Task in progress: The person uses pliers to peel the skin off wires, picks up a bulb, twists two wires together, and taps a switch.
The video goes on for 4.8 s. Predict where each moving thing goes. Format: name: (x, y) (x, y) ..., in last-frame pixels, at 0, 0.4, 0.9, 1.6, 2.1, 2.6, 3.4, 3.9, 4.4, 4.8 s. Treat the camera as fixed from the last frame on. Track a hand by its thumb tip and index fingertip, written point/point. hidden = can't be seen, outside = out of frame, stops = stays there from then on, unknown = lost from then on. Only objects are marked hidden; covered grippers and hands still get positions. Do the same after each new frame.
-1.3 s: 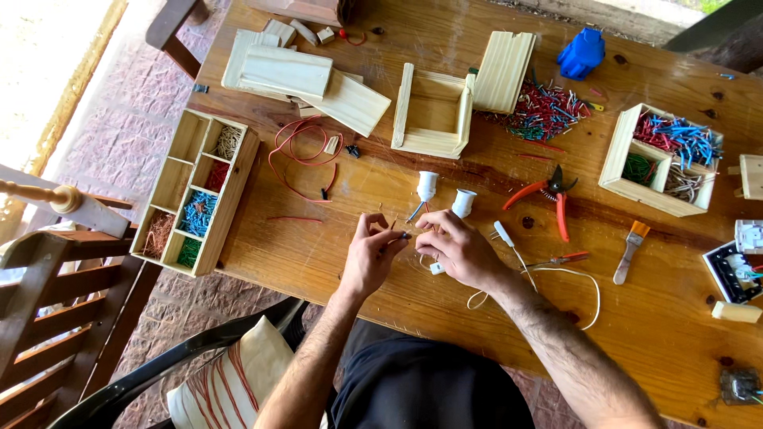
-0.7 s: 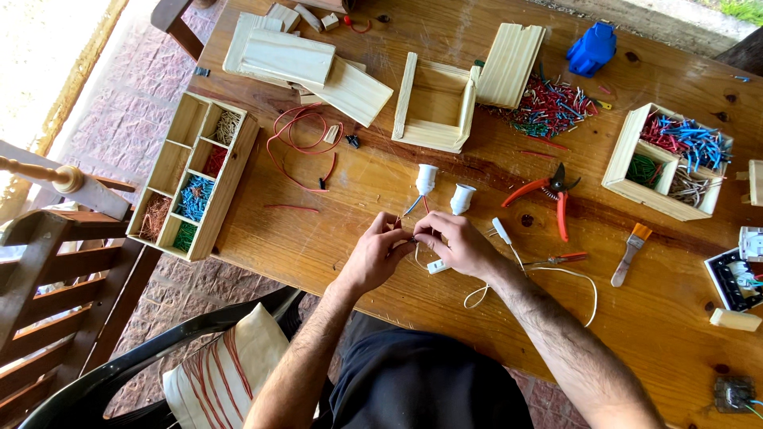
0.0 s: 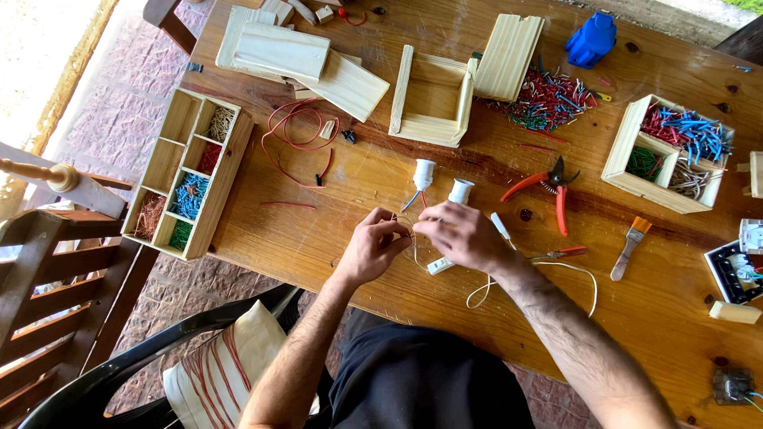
right hand: (426, 231)/(416, 228) (418, 240)/(412, 239) (417, 233)/(411, 235) (409, 247)/(413, 248) (415, 245)/(417, 244) (422, 237)/(421, 222) (411, 243)/(411, 243) (416, 243)/(416, 240) (424, 245)/(416, 240) (412, 247)/(412, 245)

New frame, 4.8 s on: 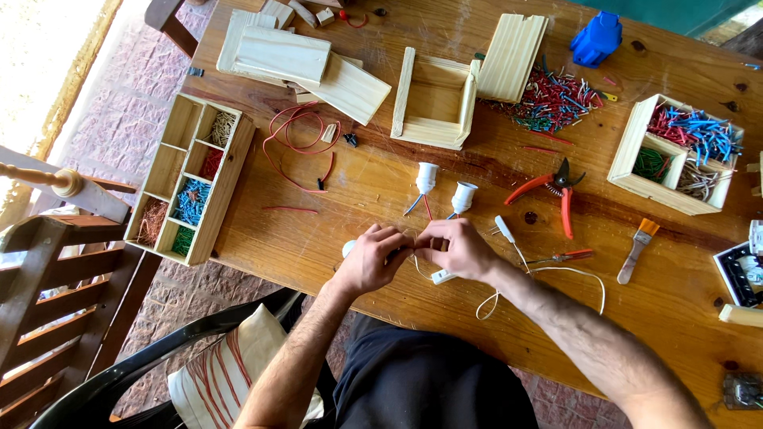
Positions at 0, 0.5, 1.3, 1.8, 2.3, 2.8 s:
white bulb in wired socket: (349, 249) (351, 247) (352, 246) (358, 242) (364, 238) (369, 234)
left hand: (411, 250)/(412, 248) (411, 248)/(411, 246) (414, 247)/(415, 244) (410, 241)/(411, 237) (397, 238)/(401, 220) (380, 240)/(385, 206)
right hand: (414, 250)/(414, 248) (417, 261)/(416, 250) (418, 247)/(417, 245) (444, 271)/(440, 266) (446, 269)/(445, 262) (449, 280)/(453, 262)

